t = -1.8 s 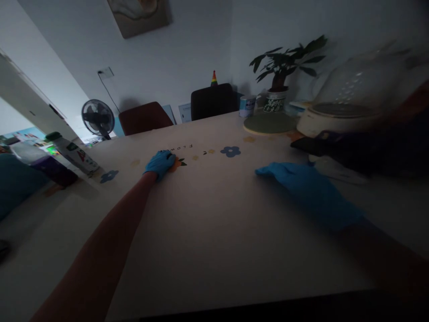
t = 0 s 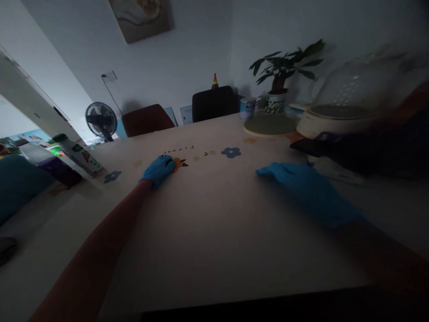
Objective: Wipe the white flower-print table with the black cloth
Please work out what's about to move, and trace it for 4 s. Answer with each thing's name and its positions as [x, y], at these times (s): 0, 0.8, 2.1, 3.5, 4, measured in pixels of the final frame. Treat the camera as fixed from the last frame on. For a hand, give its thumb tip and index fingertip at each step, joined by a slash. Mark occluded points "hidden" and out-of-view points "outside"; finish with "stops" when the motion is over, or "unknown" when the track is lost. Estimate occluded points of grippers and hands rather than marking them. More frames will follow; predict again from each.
black cloth: [168, 163] [167, 161] [156, 164] [148, 181] [148, 172]
left hand: [172, 162]/[172, 166] [171, 160]/[171, 165] [160, 163]/[161, 167] [153, 182]/[155, 179] [152, 171]/[153, 175]

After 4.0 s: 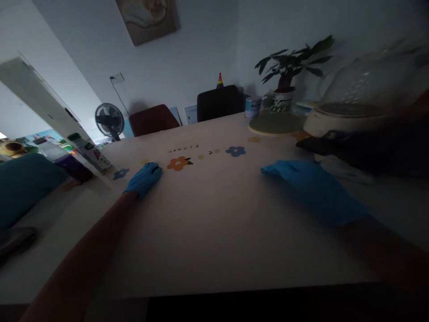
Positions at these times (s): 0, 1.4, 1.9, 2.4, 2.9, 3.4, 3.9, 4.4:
black cloth: [154, 170] [156, 170] [157, 171] [159, 165] [159, 163] [161, 168] [161, 176] [162, 173]
left hand: [158, 169]/[159, 173] [160, 169]/[159, 174] [162, 171]/[161, 176] [162, 164]/[162, 170] [163, 161]/[163, 167] [165, 168]/[163, 173] [166, 177]/[164, 181] [167, 173]/[167, 177]

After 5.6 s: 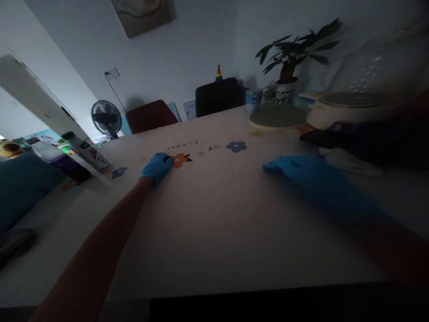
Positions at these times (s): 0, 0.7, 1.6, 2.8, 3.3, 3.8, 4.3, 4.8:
black cloth: [166, 159] [169, 170] [171, 159] [172, 159] [173, 164] [174, 165] [173, 163] [174, 160]
left hand: [170, 158]/[169, 164] [173, 171]/[173, 173] [175, 159]/[175, 164] [176, 158]/[175, 163] [177, 165]/[176, 169] [178, 166]/[177, 169] [178, 163]/[177, 167] [179, 159]/[176, 164]

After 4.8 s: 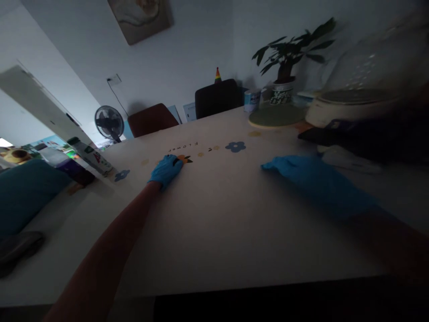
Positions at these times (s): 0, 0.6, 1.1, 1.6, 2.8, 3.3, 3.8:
black cloth: [175, 162] [177, 176] [182, 174] [190, 153] [260, 185] [158, 187] [119, 190]
left hand: [179, 161]/[177, 166] [183, 178]/[183, 179] [186, 175]/[187, 177] [193, 152]/[192, 157] [283, 199]/[273, 188] [159, 189]/[163, 187] [121, 188]/[126, 194]

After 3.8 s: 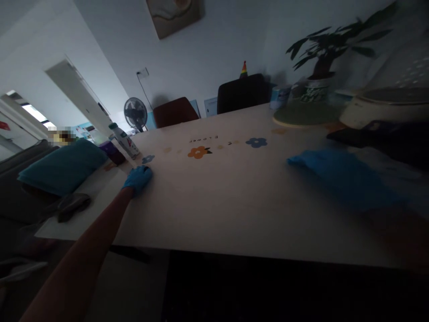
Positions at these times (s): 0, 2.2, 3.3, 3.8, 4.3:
black cloth: [145, 172] [166, 156] [237, 169] [237, 169] [221, 172]
left hand: [147, 170]/[150, 176] [170, 154]/[167, 156] [224, 167]/[226, 160] [116, 176]/[132, 170] [94, 180]/[109, 174]
right hand: [304, 169]/[289, 165] [304, 170]/[288, 164] [308, 160]/[290, 156] [294, 158]/[276, 153] [214, 179]/[211, 168]

